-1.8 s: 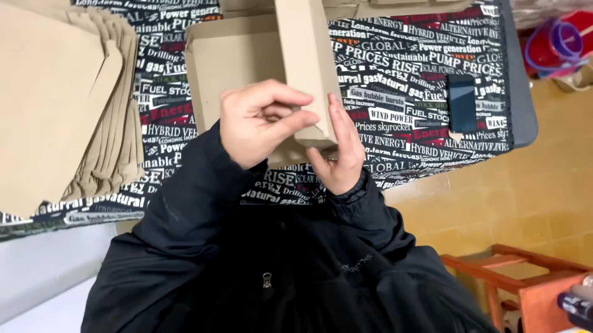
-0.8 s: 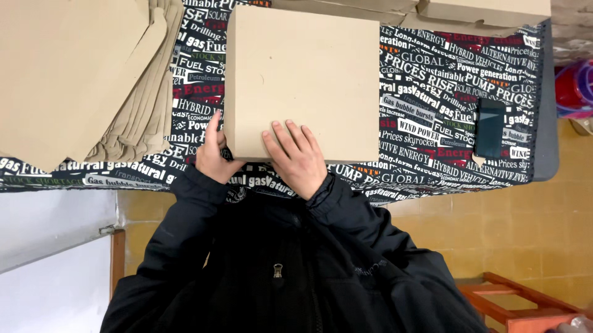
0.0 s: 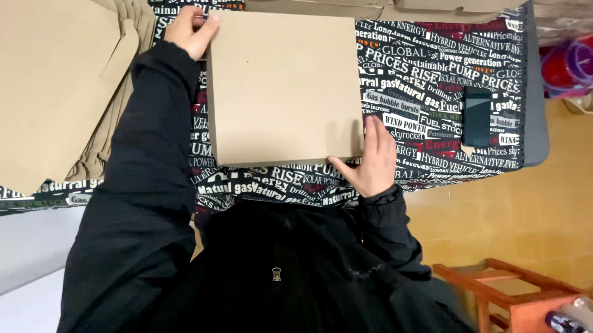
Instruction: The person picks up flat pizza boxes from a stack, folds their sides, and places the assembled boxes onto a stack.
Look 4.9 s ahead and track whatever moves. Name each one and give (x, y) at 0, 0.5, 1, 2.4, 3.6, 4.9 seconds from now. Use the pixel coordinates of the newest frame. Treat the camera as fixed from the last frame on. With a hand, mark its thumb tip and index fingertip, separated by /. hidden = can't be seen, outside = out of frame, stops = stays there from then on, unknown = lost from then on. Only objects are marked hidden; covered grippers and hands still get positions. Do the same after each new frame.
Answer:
cardboard pizza box lid: (285, 88) (283, 82) (318, 71) outside outside outside
cardboard pizza box base: (46, 83) (46, 83) (46, 83) (46, 83) (26, 66) (319, 109)
left hand: (215, 20)/(201, 18) (224, 7)/(215, 22) outside (242, 109)/(236, 92) (69, 142)/(66, 134) (238, 199)/(237, 187)
right hand: (327, 157)/(364, 118) (335, 156)/(357, 126) (398, 138)/(407, 119) (411, 13)/outside (375, 91)/(380, 73) (390, 152)/(409, 129)

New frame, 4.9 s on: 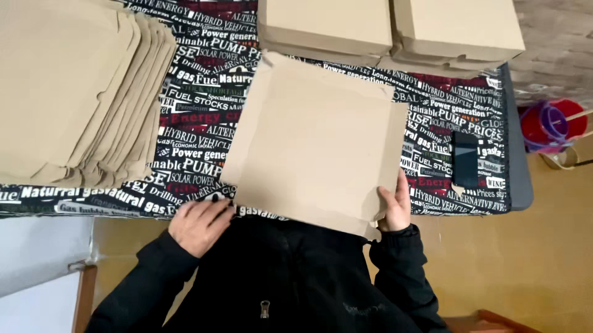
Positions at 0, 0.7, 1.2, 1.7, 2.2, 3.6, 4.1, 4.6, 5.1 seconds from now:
cardboard pizza box base: (317, 143) (312, 138) (314, 141) (313, 135) (333, 157) (332, 124) (314, 139) (312, 138) (308, 139)
left hand: (232, 222)/(233, 210) (223, 186)/(221, 168) (237, 198)/(245, 174) (234, 190)/(235, 186) (243, 154)/(236, 127) (277, 190)/(279, 183) (237, 192)/(234, 186) (233, 188)/(227, 182) (233, 190)/(227, 184)
right hand: (382, 188)/(400, 168) (361, 218)/(380, 187) (367, 201)/(366, 195) (392, 192)/(384, 180) (366, 239)/(366, 236) (300, 193)/(298, 184) (384, 109)/(393, 98) (379, 87)/(375, 85) (374, 85)/(364, 86)

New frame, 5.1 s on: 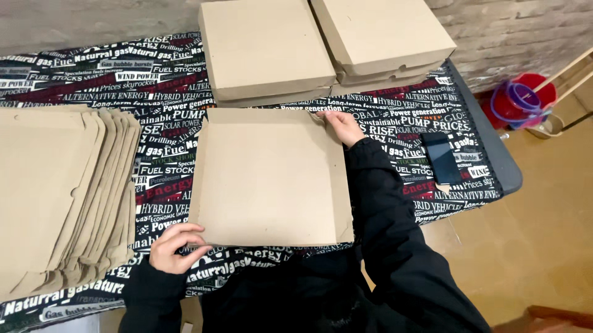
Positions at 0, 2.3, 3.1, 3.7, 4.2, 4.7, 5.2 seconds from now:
cardboard pizza box base: (271, 178) (332, 157) stops
cardboard pizza box lid: (39, 185) outside (96, 230) (90, 214) (92, 202) (73, 208) (45, 228)
left hand: (211, 246)/(204, 241) (37, 236)/(39, 237) (27, 280)/(48, 270) (166, 283)/(166, 273) (184, 284)/(178, 284) (180, 298)/(181, 296) (171, 280)/(169, 281)
right hand: (326, 111)/(318, 114) (426, 164)/(427, 138) (235, 229)/(226, 205) (208, 257)/(204, 249) (202, 246)/(201, 240) (196, 239)/(197, 236) (189, 256)/(191, 252)

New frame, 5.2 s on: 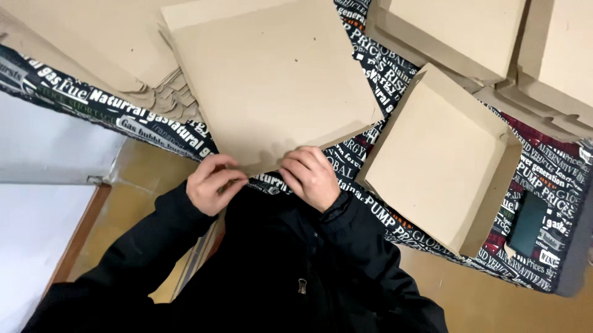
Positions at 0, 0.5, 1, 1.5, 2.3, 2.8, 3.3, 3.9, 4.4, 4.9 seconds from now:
cardboard pizza box lid: (273, 79) (278, 81) (273, 81) (337, 129) (352, 138) (346, 148) (341, 150) (421, 140) (544, 217) hidden
left hand: (245, 175)/(243, 175) (256, 180)/(250, 169) (212, 159)/(210, 156) (181, 180)/(191, 182) (206, 173)/(213, 176) (201, 168)/(212, 170) (180, 187)/(205, 150) (264, 144)/(274, 141) (377, 171)/(387, 115) (357, 183)/(342, 185)
right hand: (278, 168)/(279, 164) (276, 168)/(279, 164) (358, 184)/(363, 167) (529, 156)/(500, 123) (525, 137)/(484, 113) (508, 140)/(487, 123) (506, 137)/(483, 115) (562, 225)/(529, 173) outside unknown

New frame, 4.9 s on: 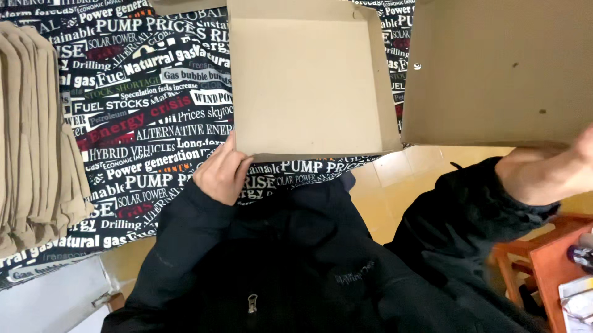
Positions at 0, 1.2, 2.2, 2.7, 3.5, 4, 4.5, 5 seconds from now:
cardboard pizza box lid: hidden (297, 77) (299, 65) (291, 71) outside outside outside outside
left hand: (251, 155)/(240, 167) (226, 181)/(205, 131) (223, 8)/(211, 17) (208, 3)/outside outside (128, 26)/(124, 22) outside (11, 217)/outside

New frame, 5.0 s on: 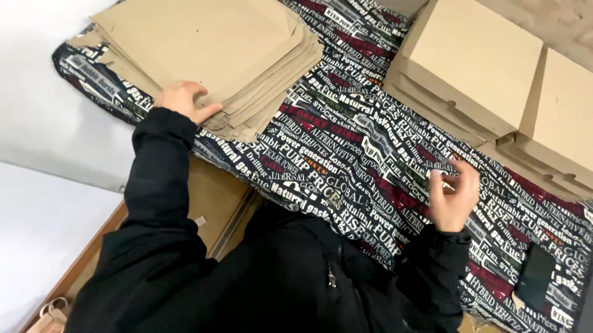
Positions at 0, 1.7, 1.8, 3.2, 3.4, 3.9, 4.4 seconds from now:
flat cardboard pizza box blank: (199, 42) (239, 38) (243, 38) (392, 169) (393, 167) (391, 168) (366, 151)
left hand: (222, 108)/(206, 96) (209, 79)/(209, 83) (206, 71)/(210, 70) (313, 191)/(311, 188) (322, 193)/(322, 192) (323, 187)/(323, 184) (291, 150)/(294, 146)
right hand: (438, 170)/(449, 162) (554, 279)/(492, 308) (547, 272)/(514, 311) (393, 238)/(397, 236) (390, 238)/(394, 236) (396, 241)/(402, 235) (406, 227)/(402, 220)

